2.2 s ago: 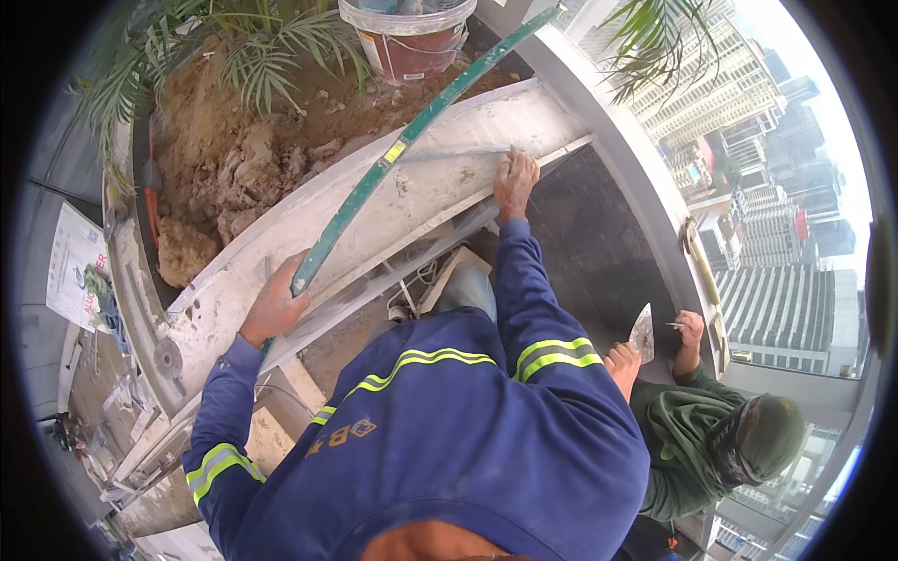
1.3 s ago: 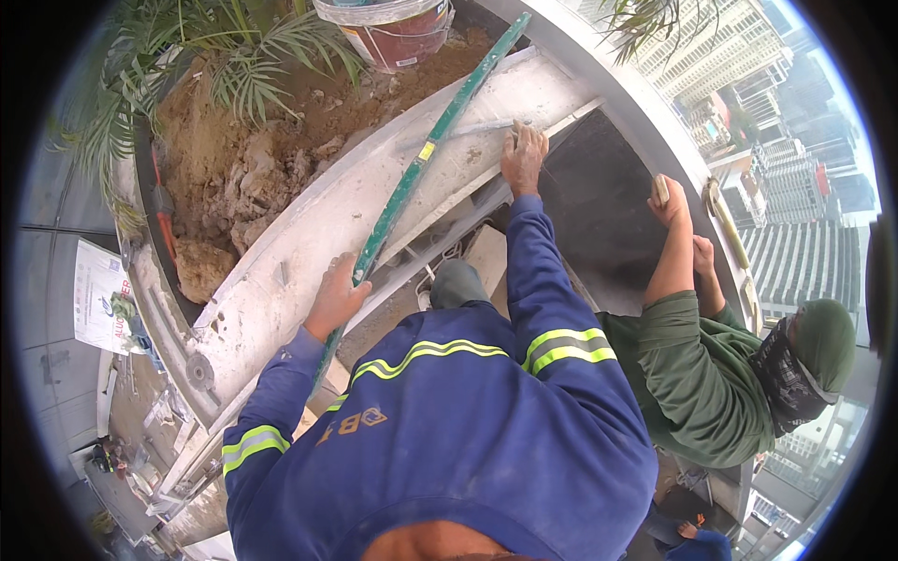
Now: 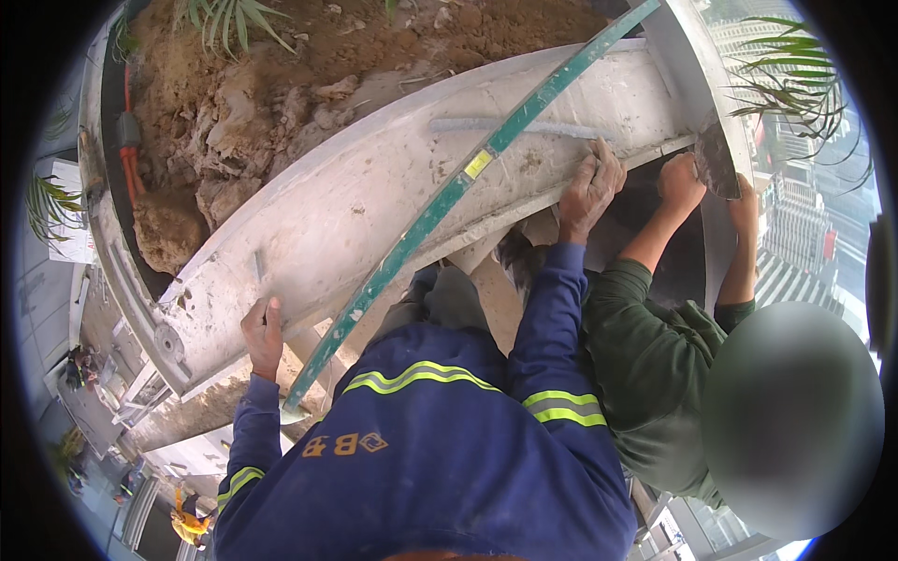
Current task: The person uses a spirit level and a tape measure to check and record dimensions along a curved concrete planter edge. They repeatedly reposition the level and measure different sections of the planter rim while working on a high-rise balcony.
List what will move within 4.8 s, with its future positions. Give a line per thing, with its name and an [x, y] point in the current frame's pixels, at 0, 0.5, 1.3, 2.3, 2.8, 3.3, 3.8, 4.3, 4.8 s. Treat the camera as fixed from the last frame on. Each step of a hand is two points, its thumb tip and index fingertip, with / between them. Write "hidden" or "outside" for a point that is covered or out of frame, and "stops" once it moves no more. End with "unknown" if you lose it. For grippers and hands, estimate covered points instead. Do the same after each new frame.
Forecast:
green spirit level: [467, 175] [467, 175] [458, 154] [468, 145] [460, 167] stops
left hand: [273, 299]/[276, 304] [276, 296]/[277, 309] [343, 342]/[328, 303] [366, 329]/[334, 284] [216, 318]/[212, 315] [222, 312]/[219, 312] [221, 315]/[221, 319] [223, 312]/[221, 315] [225, 306]/[222, 311]
right hand: [587, 158]/[599, 138] [588, 158]/[595, 137] [577, 145]/[584, 130] [586, 138]/[592, 121] [587, 137]/[593, 120] [589, 139]/[594, 126] [578, 144]/[585, 129] [578, 147]/[585, 129] [594, 140]/[594, 123]

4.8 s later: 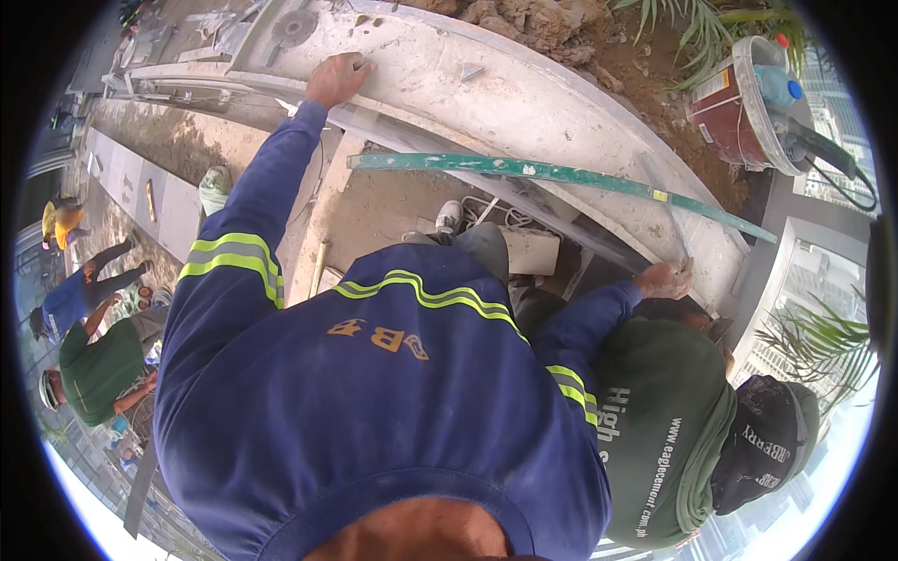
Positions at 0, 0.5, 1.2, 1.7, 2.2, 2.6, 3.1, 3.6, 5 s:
left hand: [371, 66]/[357, 68] [375, 69]/[366, 69] [383, 73]/[379, 72] [390, 94]/[387, 93] [274, 139]/[283, 136] [192, 162]/[197, 161] [177, 168]/[181, 170] [172, 103]/[175, 107] outside
right hand: [680, 260]/[688, 253] [688, 260]/[692, 255] [742, 228]/[747, 224] outside unknown

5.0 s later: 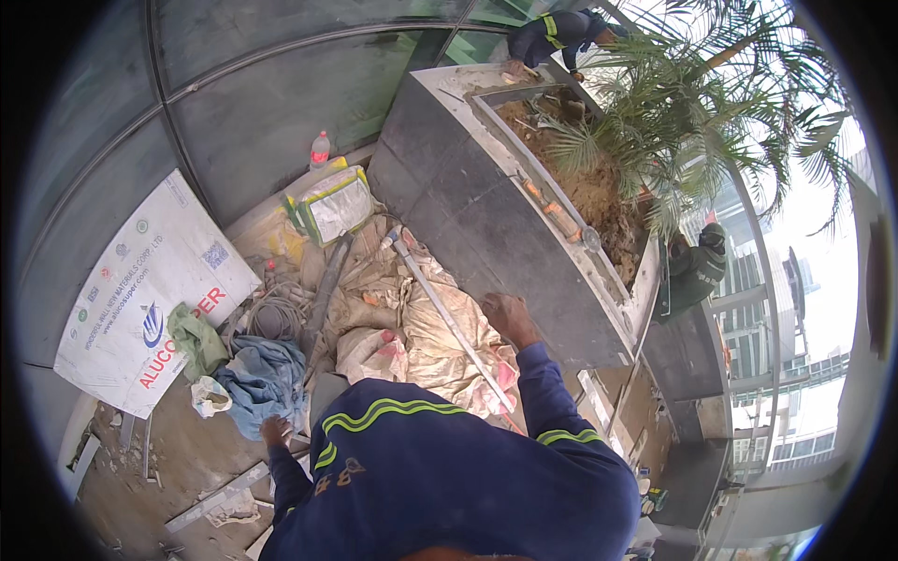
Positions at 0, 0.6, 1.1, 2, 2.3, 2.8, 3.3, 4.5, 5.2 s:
left hand: [270, 414]/[277, 412] [260, 397]/[268, 403] [263, 331]/[270, 335] [325, 151]/[326, 159] [401, 77]/[397, 80] [435, 87]/[424, 87] [431, 98]/[427, 107] [448, 79]/[438, 92] [453, 80]/[440, 91]
right hand: [485, 303]/[485, 306] [477, 349]/[479, 354] [491, 284]/[492, 288] [478, 144]/[485, 147] [467, 156]/[483, 168] [460, 164]/[473, 178] stops

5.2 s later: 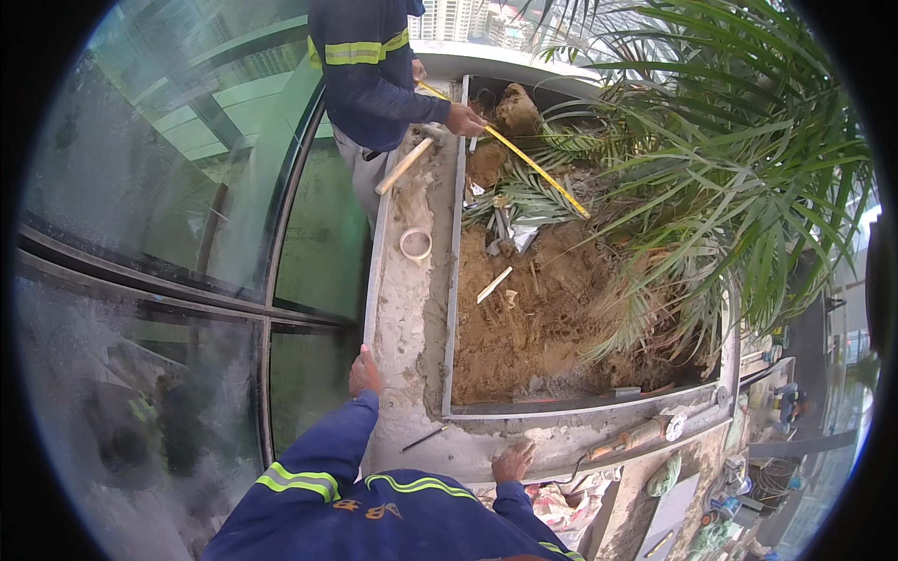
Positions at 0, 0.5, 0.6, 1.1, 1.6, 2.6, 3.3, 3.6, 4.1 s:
left hand: [365, 345]/[367, 355] [368, 345]/[373, 357] [369, 345]/[374, 357] [368, 344]/[369, 353] [366, 343]/[368, 353] [347, 341]/[353, 351] [354, 344]/[356, 355] [361, 342]/[362, 351] [363, 344]/[364, 351]

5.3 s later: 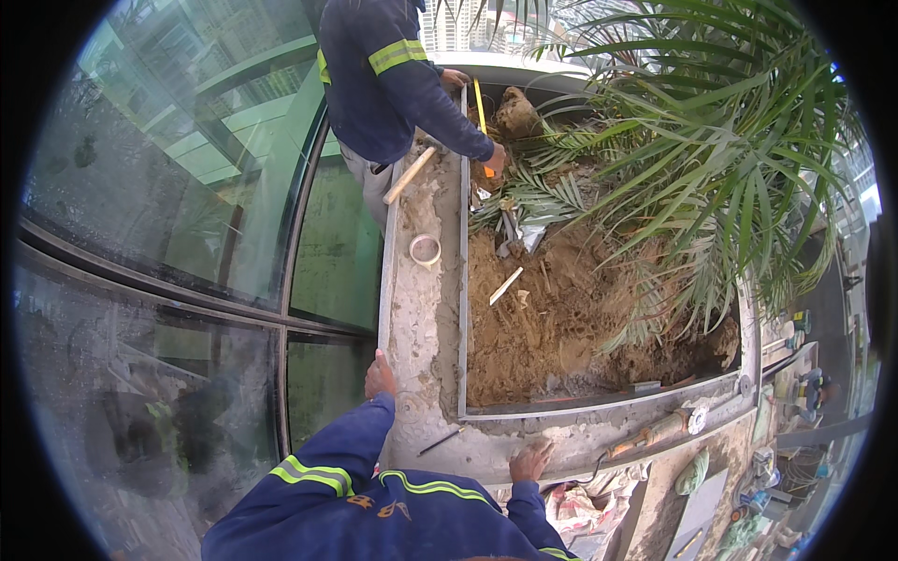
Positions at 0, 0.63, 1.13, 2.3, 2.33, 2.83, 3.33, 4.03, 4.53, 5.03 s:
right hand: [515, 449]/[536, 440] [515, 450]/[537, 439] [512, 452]/[539, 438] [511, 455]/[535, 444] [511, 455]/[535, 444] [511, 452]/[536, 438] [519, 449]/[542, 439] [519, 462]/[540, 449] [516, 469]/[544, 448] [516, 469]/[541, 452]

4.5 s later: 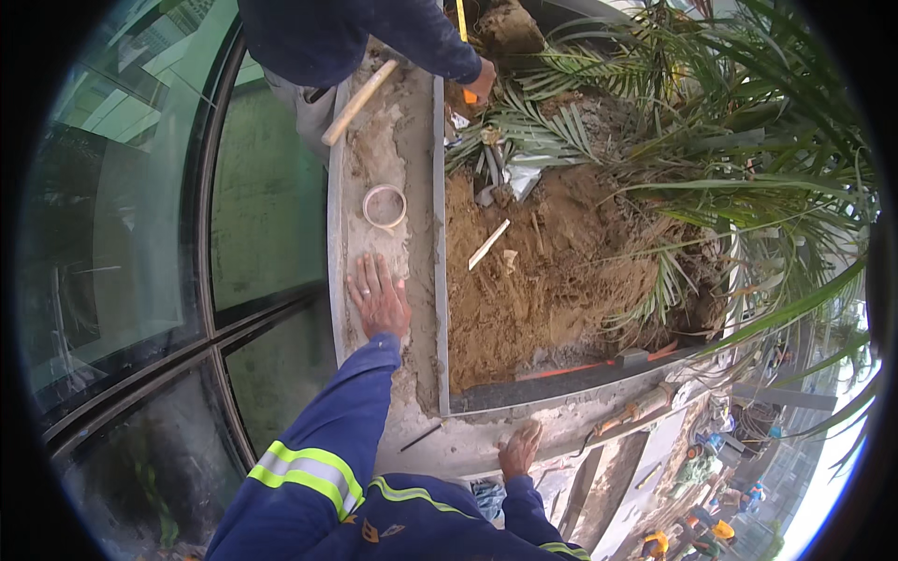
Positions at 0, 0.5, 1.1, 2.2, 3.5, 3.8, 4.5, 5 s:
right hand: [498, 442]/[526, 420] [497, 439]/[523, 421] [497, 437]/[525, 417] [498, 436]/[516, 421] [494, 435]/[515, 420] [503, 425]/[516, 416] [494, 406]/[506, 401] [495, 400]/[501, 395]

